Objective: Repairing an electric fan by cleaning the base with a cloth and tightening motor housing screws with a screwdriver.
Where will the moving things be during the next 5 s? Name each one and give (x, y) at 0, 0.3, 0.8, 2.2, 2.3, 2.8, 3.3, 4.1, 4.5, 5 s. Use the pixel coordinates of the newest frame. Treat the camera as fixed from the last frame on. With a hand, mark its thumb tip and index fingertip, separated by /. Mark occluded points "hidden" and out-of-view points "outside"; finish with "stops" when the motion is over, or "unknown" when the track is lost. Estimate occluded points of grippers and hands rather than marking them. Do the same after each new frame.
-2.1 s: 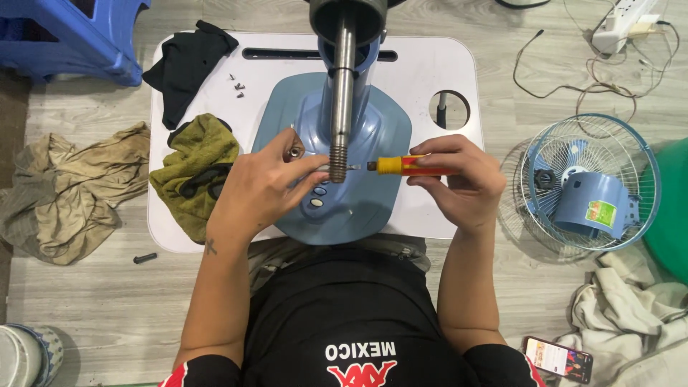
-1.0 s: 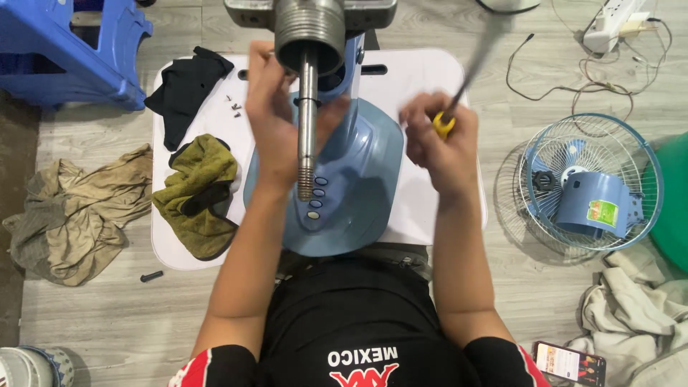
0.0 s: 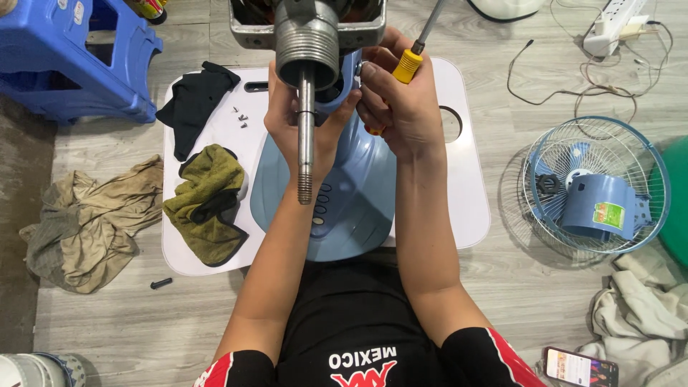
yellow and red screwdriver: (411, 60) (404, 65) (417, 77) (527, 71) (525, 77) (539, 90) (524, 87) (520, 108) stops
left hand: (359, 94)/(322, 61) (360, 100)/(323, 83) (283, 65)/(276, 39) (344, 112)/(312, 77) (352, 106)/(310, 76) (358, 96)/(309, 64) (359, 97)/(313, 76) (362, 101)/(312, 70) (361, 102)/(309, 63) (359, 103)/(307, 62)
right hand: (365, 70)/(361, 38) (367, 76)/(361, 45) (385, 74)/(383, 52) (554, 99)/(594, 82) (563, 97)/(610, 87) (614, 114)/(641, 86) (594, 109)/(621, 78) (565, 140)/(611, 103) (527, 104)/(542, 91) (526, 157)/(515, 81)

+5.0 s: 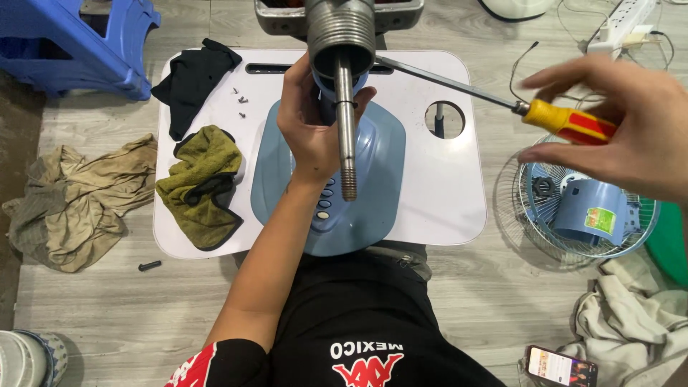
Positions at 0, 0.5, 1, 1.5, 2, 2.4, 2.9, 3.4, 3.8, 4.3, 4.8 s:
left hand: (372, 95)/(325, 50) (370, 98)/(322, 51) (369, 99)/(323, 49) (369, 100)/(322, 52) (368, 97)/(321, 49) (366, 98)/(323, 49) (361, 101)/(321, 51) (361, 99)/(321, 52) (361, 99)/(319, 50) (360, 102)/(318, 54) (368, 101)/(322, 53)
right hand: (535, 159)/(530, 82) (543, 129)/(527, 91) (537, 122)/(523, 87) (542, 101)/(552, 85) (554, 100)/(565, 88) (536, 134)/(530, 96) (533, 132)/(515, 124) (522, 130)/(518, 98) (544, 101)/(552, 84) (528, 127)/(550, 72) (531, 135)/(518, 99)

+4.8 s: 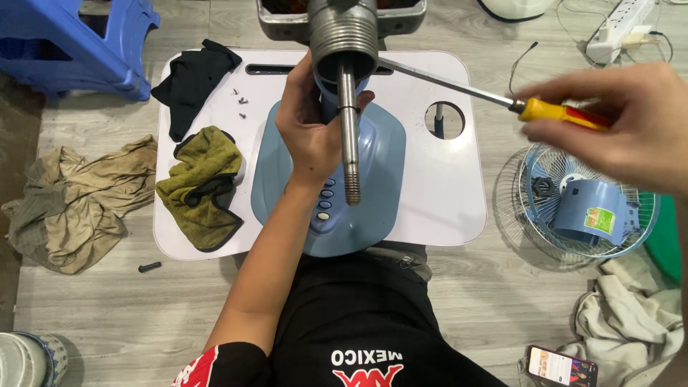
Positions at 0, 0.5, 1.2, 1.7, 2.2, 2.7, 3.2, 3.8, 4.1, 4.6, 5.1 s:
right hand: (532, 137)/(519, 101) (537, 130)/(523, 110) (526, 130)/(505, 103) (533, 110)/(537, 74) (539, 112)/(532, 82) (535, 117)/(543, 87) (529, 131)/(535, 77) (516, 159)/(512, 99) (534, 103)/(536, 80) (546, 109)/(545, 86) (521, 141)/(522, 80)

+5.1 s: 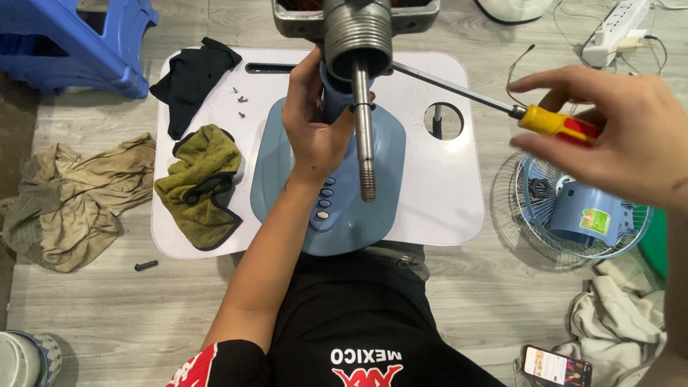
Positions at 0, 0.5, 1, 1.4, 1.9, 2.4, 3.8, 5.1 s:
right hand: (520, 141)/(521, 81) (534, 102)/(543, 82) (516, 134)/(524, 75) (531, 112)/(524, 93) (528, 110)/(546, 83) (516, 138)/(523, 99) (535, 139)/(529, 115) (519, 139)/(515, 109)

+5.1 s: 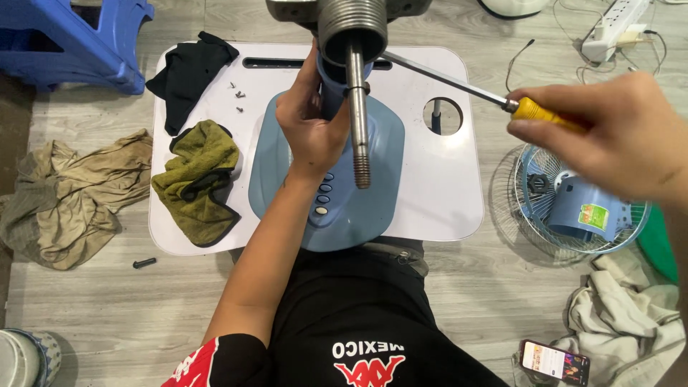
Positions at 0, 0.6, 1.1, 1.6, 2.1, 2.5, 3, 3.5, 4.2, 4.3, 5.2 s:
yellow and red screwdriver: (518, 108) (509, 106) (515, 99) (514, 104) (512, 108) (512, 107) (499, 111) (493, 107) (514, 108) (514, 108) (495, 108)
left hand: (363, 92)/(322, 40) (361, 89)/(328, 46) (363, 91)/(323, 47) (360, 92)/(326, 52) (357, 87)/(327, 50) (361, 91)/(323, 50) (361, 89)/(324, 51) (362, 96)/(323, 50) (358, 91)/(312, 47) (358, 93)/(307, 44) (359, 93)/(317, 47)
right hand: (519, 131)/(516, 101) (510, 124)/(509, 100) (528, 97)/(526, 59) (508, 132)/(509, 85) (510, 126)/(514, 128) (511, 97)/(529, 59) (500, 111)/(511, 124) (489, 104)/(531, 100) (525, 106)/(527, 79) (517, 103)/(521, 58) (503, 106)/(492, 53)

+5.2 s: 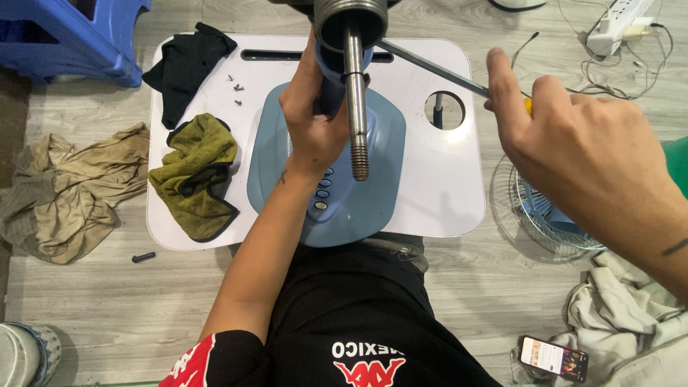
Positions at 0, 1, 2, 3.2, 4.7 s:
yellow and red screwdriver: (505, 98) (513, 94) (472, 140) (470, 146) (439, 139)
blue electric fan body with exposed motor: (337, 111) (335, 115) (347, 108) (378, 99) (347, 87)
left hand: (365, 81)/(323, 31) (374, 75)/(329, 32) (370, 90)/(333, 37) (373, 112)/(368, 67) (374, 86)/(320, 44)
right hand: (514, 96)/(505, 41) (521, 89)/(512, 64) (464, 150)/(464, 125) (452, 158)/(465, 131) (433, 152)/(438, 122)

